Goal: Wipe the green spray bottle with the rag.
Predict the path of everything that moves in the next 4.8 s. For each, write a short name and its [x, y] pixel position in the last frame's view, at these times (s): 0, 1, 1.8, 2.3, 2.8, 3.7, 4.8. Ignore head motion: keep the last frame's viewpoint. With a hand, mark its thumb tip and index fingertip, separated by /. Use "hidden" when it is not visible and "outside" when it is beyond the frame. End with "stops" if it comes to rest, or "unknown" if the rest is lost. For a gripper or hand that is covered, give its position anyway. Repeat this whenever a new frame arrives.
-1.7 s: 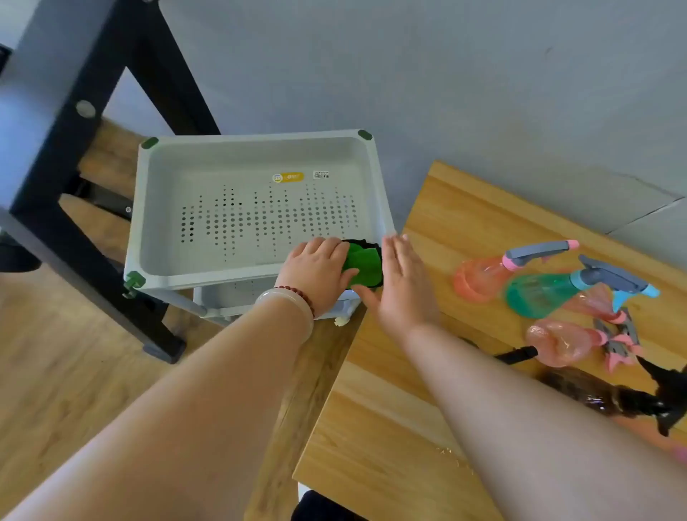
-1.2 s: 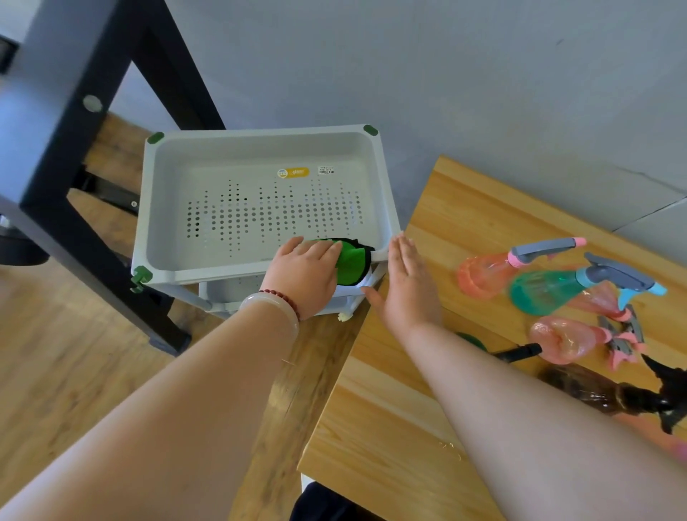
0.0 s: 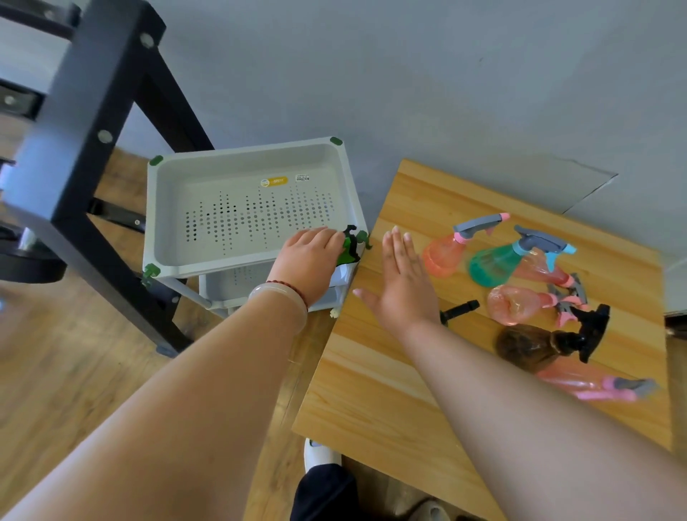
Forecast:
green rag with black trim: [350, 247] [482, 402] [456, 396] [459, 389] [460, 389] [448, 404] [463, 418]
left hand: [321, 257]/[334, 231] [464, 403]/[481, 366] [433, 400]/[445, 376] [454, 379]/[459, 358] [455, 384]/[463, 365] [454, 397]/[453, 380] [456, 394]/[457, 389]
right hand: [357, 280]/[392, 228] [495, 438]/[540, 379] [466, 414]/[503, 375] [459, 407]/[493, 365] [454, 408]/[488, 369] [462, 397]/[468, 376] [501, 413]/[500, 407]

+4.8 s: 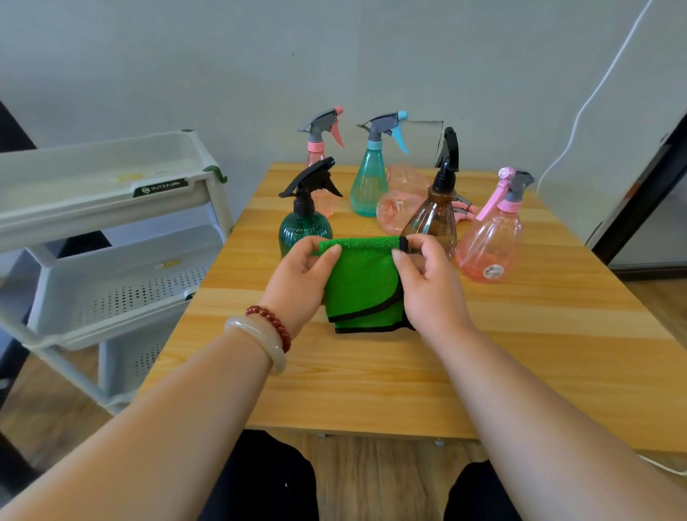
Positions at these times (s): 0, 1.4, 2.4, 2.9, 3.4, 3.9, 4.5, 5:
green rag with black trim: [364, 284] [363, 286] [359, 277] [379, 250] [379, 173] [340, 197] [346, 198] [340, 201]
dark green spray bottle with black trigger: [305, 218] [305, 218] [309, 230] [316, 253] [314, 261] [327, 274] stops
left hand: [337, 247]/[341, 249] [345, 289]/[346, 258] [327, 248]/[284, 209] [324, 265]/[299, 218] [309, 207]/[315, 186] [326, 216]/[328, 192] stops
right hand: [395, 246]/[393, 242] [386, 272]/[383, 260] [373, 282]/[358, 265] [393, 254]/[389, 237] [398, 183]/[389, 160] [362, 214]/[339, 183] [372, 216]/[346, 182] [365, 222]/[337, 193]

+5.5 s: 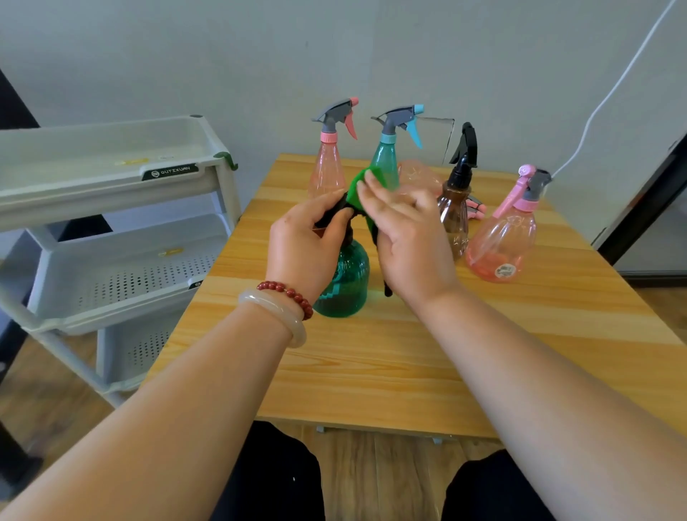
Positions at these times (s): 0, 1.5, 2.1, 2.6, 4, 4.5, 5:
green rag with black trim: [364, 191] [368, 200] [370, 225] [377, 206] [384, 219] [376, 234] [363, 229]
dark green spray bottle with black trigger: [345, 266] [343, 265] [339, 263] [334, 258] [330, 258] [326, 259] [323, 261]
left hand: [344, 208]/[345, 185] [344, 207]/[345, 184] [339, 205]/[343, 184] [352, 187]/[364, 176] [342, 185]/[353, 168] [338, 186]/[350, 170] [329, 190]/[344, 169]
right hand: [387, 214]/[364, 184] [392, 225]/[375, 191] [389, 235]/[375, 204] [395, 206]/[388, 178] [396, 216]/[380, 194] [388, 230]/[373, 207] [378, 227]/[363, 208]

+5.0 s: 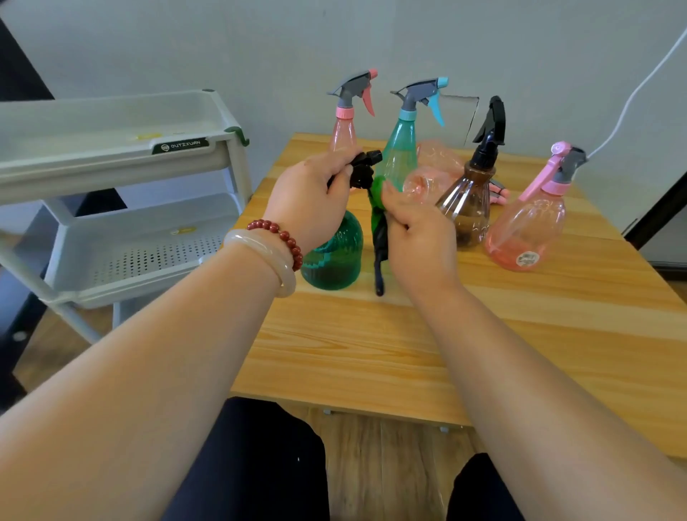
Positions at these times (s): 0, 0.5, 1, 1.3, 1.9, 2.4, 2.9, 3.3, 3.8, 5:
green rag with black trim: [378, 209] [363, 200] [363, 209] [357, 212] [361, 193] [355, 206] [371, 185] [354, 189] [339, 204] [348, 223]
left hand: [343, 166]/[360, 144] [343, 170]/[357, 147] [340, 170]/[360, 150] [339, 171]/[358, 151] [336, 173]/[358, 153] [332, 170]/[352, 152] [335, 172]/[356, 152] [329, 172]/[351, 154] [323, 179]/[350, 196] [325, 179]/[344, 193]
right hand: [394, 207]/[379, 187] [380, 220]/[367, 192] [375, 224]/[372, 191] [363, 228]/[364, 196] [370, 203]/[371, 172] [359, 220]/[353, 193] [381, 194]/[381, 164] [364, 203]/[351, 175] [351, 218]/[337, 194] [358, 235]/[339, 218]

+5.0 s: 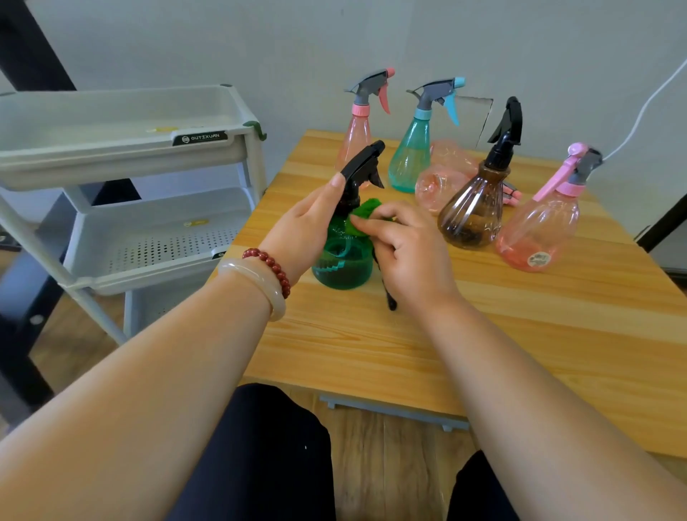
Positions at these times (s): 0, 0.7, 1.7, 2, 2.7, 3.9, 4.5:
green rag with black trim: [364, 217] [367, 183] [405, 205] [397, 194] [433, 183] [385, 179] [395, 224]
dark green spray bottle with black trigger: [345, 240] [351, 244] [363, 239] [363, 238] [368, 235] [373, 237] [372, 240]
left hand: [345, 173]/[361, 187] [345, 220]/[360, 196] [375, 217]/[370, 202] [375, 216]/[369, 205] [380, 235]/[362, 201] [389, 246]/[365, 210] [389, 248]/[366, 211]
right hand: [373, 229]/[355, 212] [380, 194]/[353, 171] [407, 198]/[374, 197] [401, 192]/[368, 185] [444, 189]/[424, 166] [400, 193]/[379, 177] [405, 230]/[384, 219]

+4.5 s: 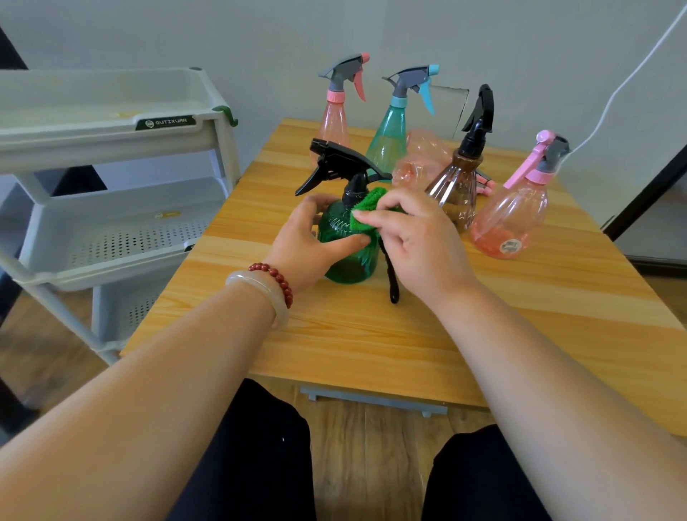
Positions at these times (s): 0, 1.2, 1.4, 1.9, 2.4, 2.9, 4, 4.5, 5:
green rag with black trim: [369, 211] [362, 189] [364, 201] [389, 213] [385, 214] [378, 219] [380, 228] [379, 234] [377, 227]
right hand: [379, 217]/[358, 206] [374, 188]/[359, 175] [378, 204]/[359, 191] [397, 207]/[384, 191] [390, 211]/[377, 197] [386, 221]/[374, 205] [366, 210]/[364, 200] [367, 217]/[368, 208] [364, 204]/[363, 197]

